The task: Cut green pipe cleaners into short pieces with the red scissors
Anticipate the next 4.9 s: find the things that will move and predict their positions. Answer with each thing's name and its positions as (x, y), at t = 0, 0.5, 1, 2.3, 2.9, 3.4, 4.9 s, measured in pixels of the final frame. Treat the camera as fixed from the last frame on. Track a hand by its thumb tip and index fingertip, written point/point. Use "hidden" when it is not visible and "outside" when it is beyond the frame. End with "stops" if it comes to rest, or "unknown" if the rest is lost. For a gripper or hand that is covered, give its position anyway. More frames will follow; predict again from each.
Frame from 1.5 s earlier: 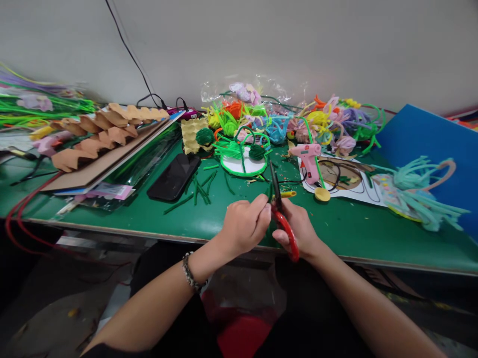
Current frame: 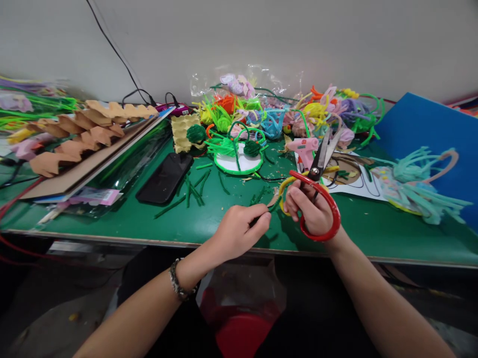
red-handled scissors: (314, 181) (304, 186) (305, 184) (292, 198) (286, 206) (288, 207) (329, 180)
dark green pipe cleaner: (269, 208) (273, 211) (273, 207) (264, 193) (262, 194) (263, 194) hidden
left hand: (267, 215)/(259, 233) (269, 218)/(260, 235) (270, 207)/(266, 229) (260, 194)/(254, 220) (260, 196)/(253, 222) (259, 196)/(252, 222) (230, 190)/(228, 179)
right hand: (290, 188)/(291, 198) (281, 198)/(279, 202) (285, 193)/(283, 201) (288, 215)/(280, 215) (295, 226)/(287, 227) (300, 226)/(292, 228) (297, 183)/(301, 199)

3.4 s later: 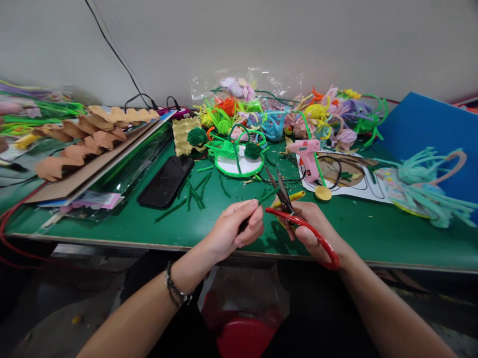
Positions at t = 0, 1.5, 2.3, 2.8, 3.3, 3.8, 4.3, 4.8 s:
red-handled scissors: (289, 211) (331, 183) (312, 189) (314, 187) (315, 189) (342, 181) (313, 190) (318, 187)
dark green pipe cleaner: hidden (250, 216) (254, 201) (266, 208) (270, 212) (276, 206) (274, 215) (273, 206)
left hand: (259, 199)/(252, 226) (231, 193)/(229, 181) (248, 203)/(247, 205) (268, 211)/(271, 207) (278, 218)/(280, 210) (272, 216)/(273, 220) (269, 211)/(275, 220) (273, 215)/(273, 219)
right hand: (301, 232)/(294, 233) (298, 186)/(302, 202) (289, 194)/(296, 203) (282, 200)/(293, 205) (279, 204)/(291, 208) (302, 190)/(315, 195) (282, 202)/(295, 206) (288, 196)/(295, 206)

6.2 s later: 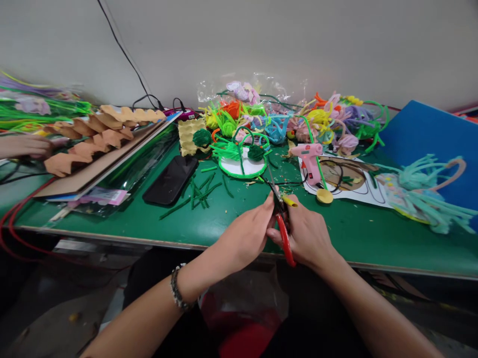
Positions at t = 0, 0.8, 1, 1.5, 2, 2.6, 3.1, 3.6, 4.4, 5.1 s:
red-handled scissors: (279, 211) (276, 213) (277, 213) (277, 215) (277, 213) (276, 211) (286, 199) (287, 205) (295, 190) (307, 188)
dark green pipe cleaner: (273, 203) (270, 201) (272, 200) (274, 201) (273, 198) (272, 199) (217, 164) hidden hidden hidden
dark green pipe cleaner: hidden hidden hidden hidden hidden hidden hidden hidden (274, 187) (279, 200)
left hand: (269, 222)/(284, 192) (268, 212)/(272, 185) (270, 215)/(273, 184) (273, 220)/(273, 185) (275, 218)/(272, 183) (274, 217)/(271, 185) (214, 171)/(219, 173) (194, 174)/(180, 174) (270, 175)/(273, 190) (283, 207)/(283, 211)
right hand: (262, 225)/(277, 213) (264, 231)/(275, 216) (264, 238)/(272, 218) (266, 241)/(271, 219) (270, 243)/(271, 223) (270, 236)/(271, 220) (273, 206)/(285, 214) (273, 211)/(288, 217) (283, 194)/(284, 206) (286, 193)/(290, 208)

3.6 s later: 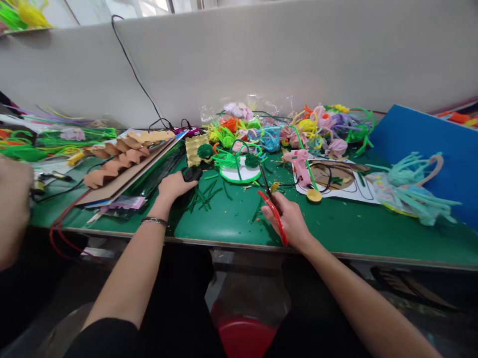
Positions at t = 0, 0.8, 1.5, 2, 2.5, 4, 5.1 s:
red-handled scissors: (271, 201) (278, 189) (286, 186) (290, 187) (295, 189) (269, 209) (272, 208)
dark green pipe cleaner: hidden (262, 187) (266, 198) (270, 202) (273, 213) (262, 197) (265, 197)
left hand: (198, 181)/(187, 182) (257, 178)/(262, 191) (269, 204)/(271, 207) (270, 209)/(268, 210) (275, 217)/(276, 223) (267, 199)/(264, 212) (269, 202)/(266, 216)
right hand: (260, 206)/(273, 212) (268, 192)/(272, 203) (270, 191)/(275, 204) (271, 195)/(276, 201) (272, 196)/(278, 199) (258, 223)/(269, 221) (265, 228)/(272, 223)

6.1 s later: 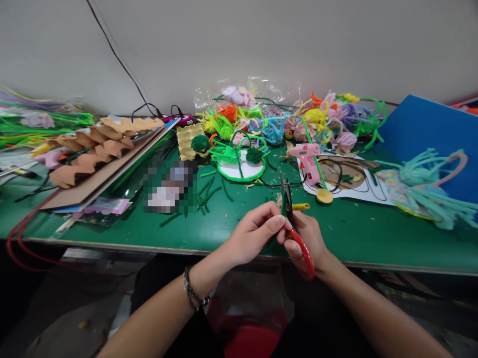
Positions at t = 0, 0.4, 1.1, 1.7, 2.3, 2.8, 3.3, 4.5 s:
right hand: (290, 248)/(284, 235) (294, 245)/(285, 234) (295, 235)/(281, 229) (289, 243)/(281, 231) (291, 244)/(281, 228) (292, 245)/(283, 232) (291, 239)/(284, 228) (289, 236)/(278, 228)

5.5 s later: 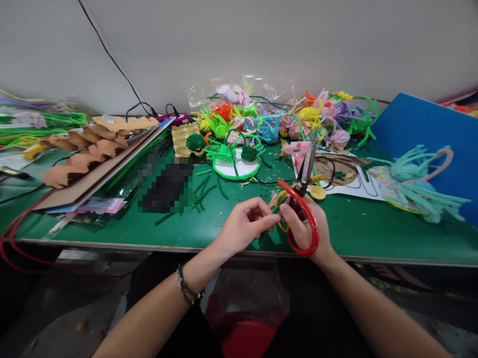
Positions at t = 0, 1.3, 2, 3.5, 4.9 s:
red-handled scissors: (300, 193) (319, 189) (276, 215) (273, 218) (270, 223)
dark green pipe cleaner: (278, 208) (280, 218) (269, 203) (269, 208) (263, 214)
left hand: (285, 216)/(268, 221) (285, 219)/(282, 232) (271, 211)/(263, 230) (272, 215)/(257, 236) (263, 216)/(244, 233)
right hand: (280, 201)/(284, 212) (297, 198)/(294, 207) (263, 236)/(269, 220) (261, 238)/(268, 216) (260, 246)/(269, 224)

